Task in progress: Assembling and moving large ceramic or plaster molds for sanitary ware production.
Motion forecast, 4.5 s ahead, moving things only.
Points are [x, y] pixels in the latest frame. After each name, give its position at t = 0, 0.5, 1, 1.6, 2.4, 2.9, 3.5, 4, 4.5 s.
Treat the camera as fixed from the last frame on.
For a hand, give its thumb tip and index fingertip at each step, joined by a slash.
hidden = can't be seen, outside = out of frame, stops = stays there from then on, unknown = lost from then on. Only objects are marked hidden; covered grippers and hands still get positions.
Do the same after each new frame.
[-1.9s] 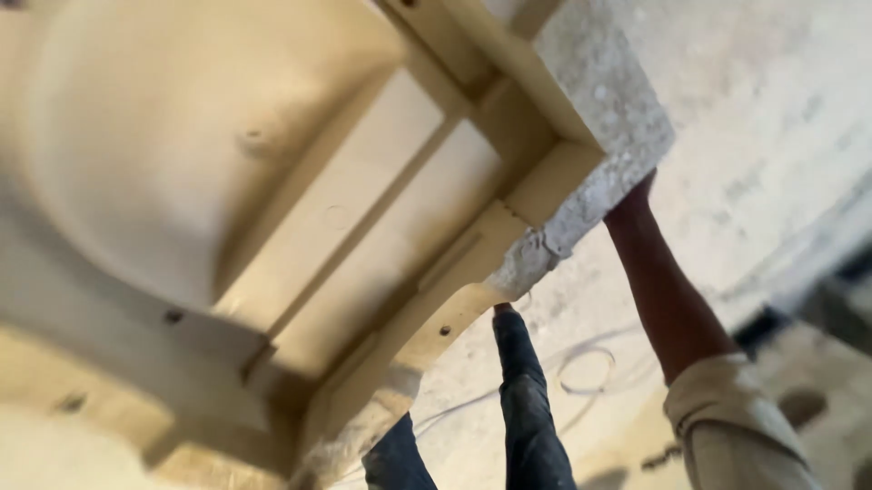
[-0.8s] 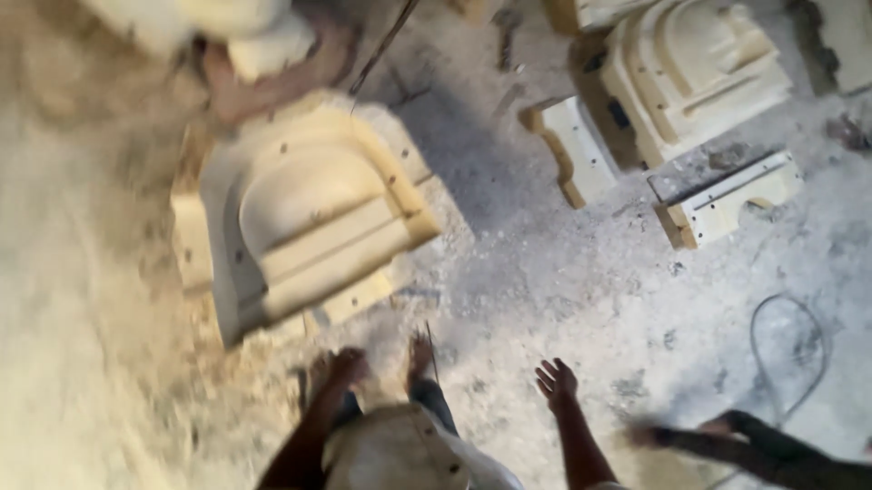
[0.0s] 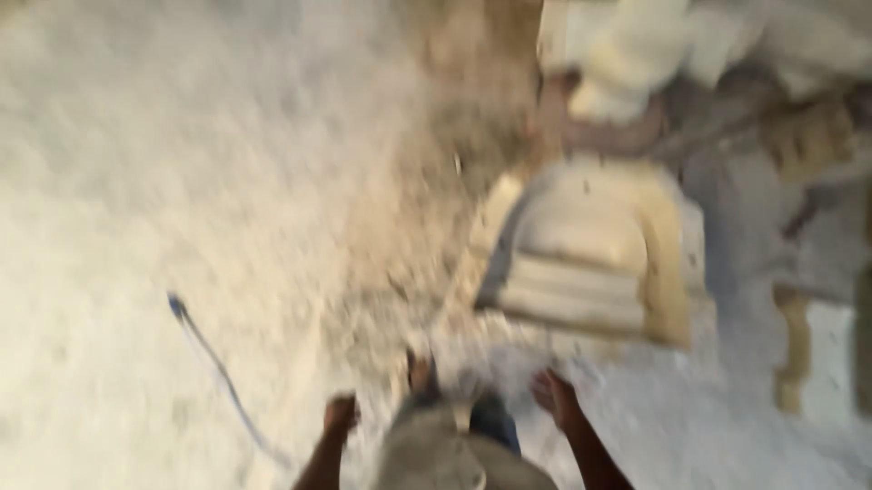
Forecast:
long dark metal strap loop: [722, 132] [722, 132] [722, 132] [722, 132] [722, 132] [617, 182] [744, 30] [620, 53] [482, 36]
left hand: [356, 382]/[357, 396] [317, 274]/[329, 291] [303, 166]/[308, 187] [488, 66]/[478, 70] [620, 158]/[609, 154] [604, 197]/[598, 188] [731, 17]/[722, 27] outside outside
right hand: [553, 366]/[540, 372] [725, 290]/[676, 294] [481, 252]/[474, 254] [423, 253]/[423, 254] [509, 219]/[509, 225] unknown

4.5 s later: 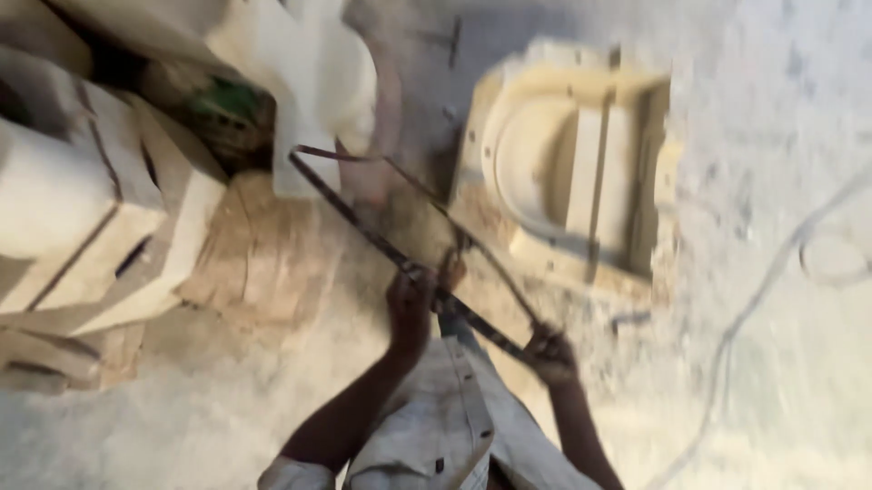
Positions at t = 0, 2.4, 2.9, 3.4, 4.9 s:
long dark metal strap loop: [443, 293] [584, 289] [585, 302] [753, 363] [520, 210]
left hand: [430, 274]/[432, 275] [585, 306]/[540, 298] [571, 246]/[570, 252] [474, 53]/[470, 41] [439, 117]/[437, 107]

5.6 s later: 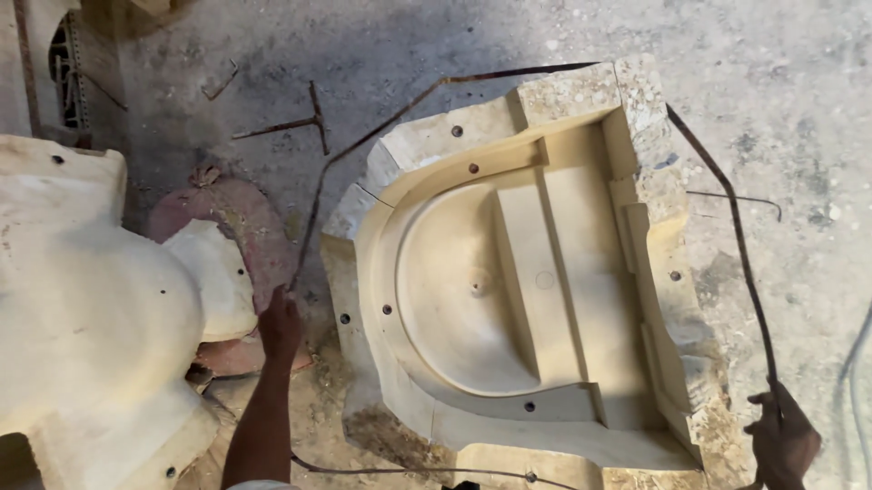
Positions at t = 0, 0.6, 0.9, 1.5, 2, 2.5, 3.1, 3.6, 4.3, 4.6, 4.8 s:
long dark metal strap loop: [436, 470] outside outside outside outside outside outside outside outside stops
left hand: [289, 301]/[284, 285] [302, 314]/[297, 299] [316, 327]/[312, 311] [326, 413]/[322, 382] [357, 427]/[351, 416] outside/[420, 489] [723, 447]/[722, 444] [714, 460]/[711, 453] [727, 473]/[727, 466] stops
right hand: [766, 396]/[767, 383] [752, 392]/[752, 377] [736, 413]/[732, 402] [688, 485]/[690, 463] outside/[759, 487] [714, 483]/[740, 481] outside/[719, 473] outside/[704, 468] outside/[701, 464] outside/[700, 465] outside/[698, 464]

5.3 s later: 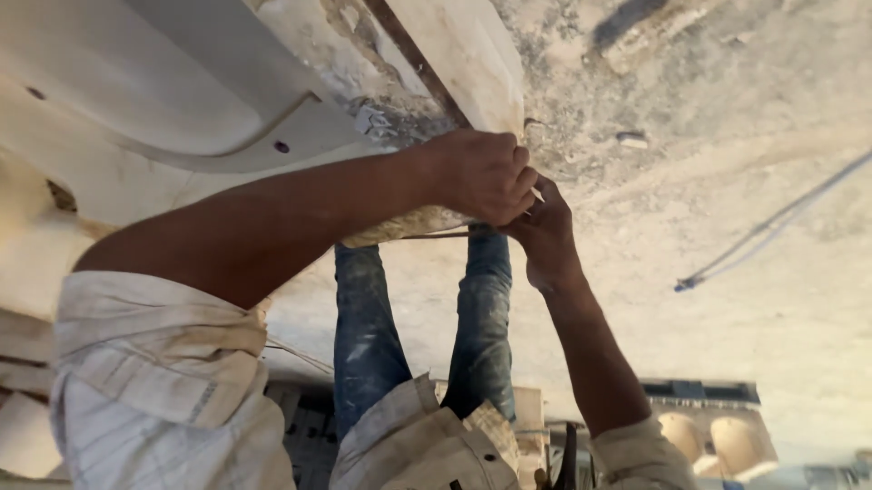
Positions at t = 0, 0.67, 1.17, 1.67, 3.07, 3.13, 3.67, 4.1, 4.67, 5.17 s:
long dark metal strap loop: [429, 235] [388, 257] [362, 269] [290, 320] [208, 277] [198, 285] [196, 306] [252, 269] [326, 256] [250, 250]
left hand: [506, 190]/[501, 181] [279, 204]/[254, 187] [169, 202]/[179, 193] [104, 246]/[100, 237] [108, 242]/[116, 246] [104, 242]/[112, 243] [127, 258]/[142, 258] [191, 259]/[197, 257] [198, 257]/[201, 253] [88, 224]/[93, 217]
right hand: [498, 222]/[514, 178] [510, 253]/[525, 195] [621, 244]/[636, 208] [516, 236]/[533, 238] outside outside outside outside [534, 95]/[519, 57] [502, 204]/[510, 173]

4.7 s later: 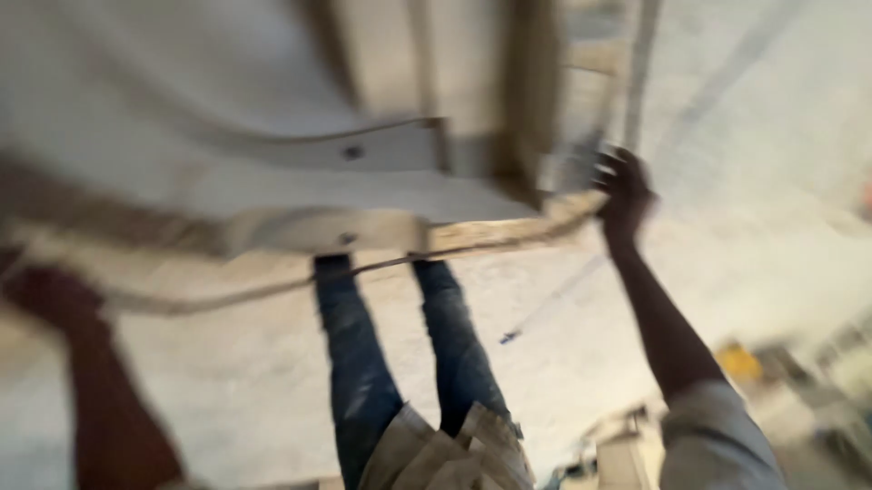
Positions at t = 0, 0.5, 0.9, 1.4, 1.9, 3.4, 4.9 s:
long dark metal strap loop: [375, 267] [311, 246] [336, 248] [406, 259] [418, 271] [547, 252] [500, 251]
left hand: [14, 267]/[31, 260] outside outside [123, 201]/[112, 184] [361, 292]/[363, 277] [580, 228]/[586, 221] [556, 230]/[561, 212]
right hand: [622, 172]/[619, 151] [572, 232]/[583, 213] [571, 241]/[589, 227] [578, 239]/[594, 225] [563, 249]/[583, 234] [553, 245]/[554, 214] [509, 245]/[511, 232]

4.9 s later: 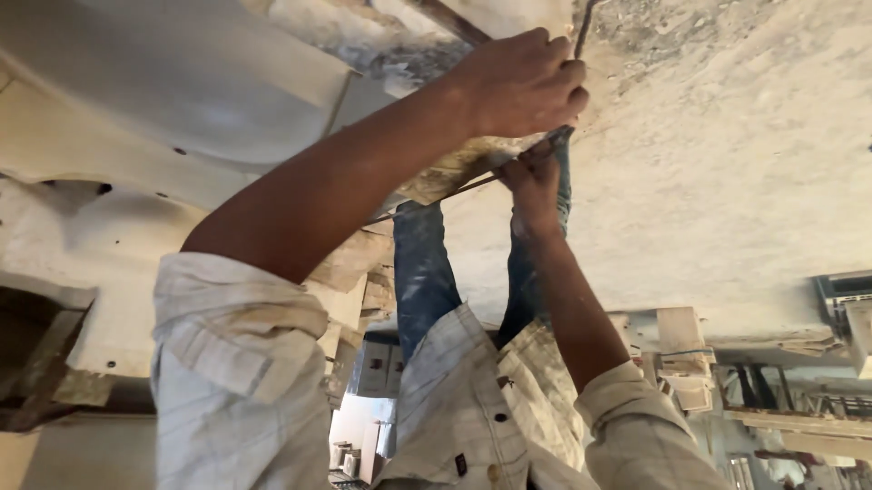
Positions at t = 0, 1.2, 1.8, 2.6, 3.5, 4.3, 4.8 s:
long dark metal strap loop: [463, 188] [512, 169] [514, 166] [489, 179] outside outside [507, 155]
left hand: [558, 109]/[551, 79] [543, 105]/[535, 97] [555, 115]/[544, 99] [553, 127]/[537, 94] [546, 124]/[544, 85] [549, 113]/[534, 77] [585, 80]/[569, 47]
right hand: [508, 156]/[513, 133] [540, 143]/[550, 88] [538, 142]/[546, 92] [539, 143]/[517, 132] [546, 141]/[530, 121] [551, 142]/[533, 127] [565, 127]/[553, 103]

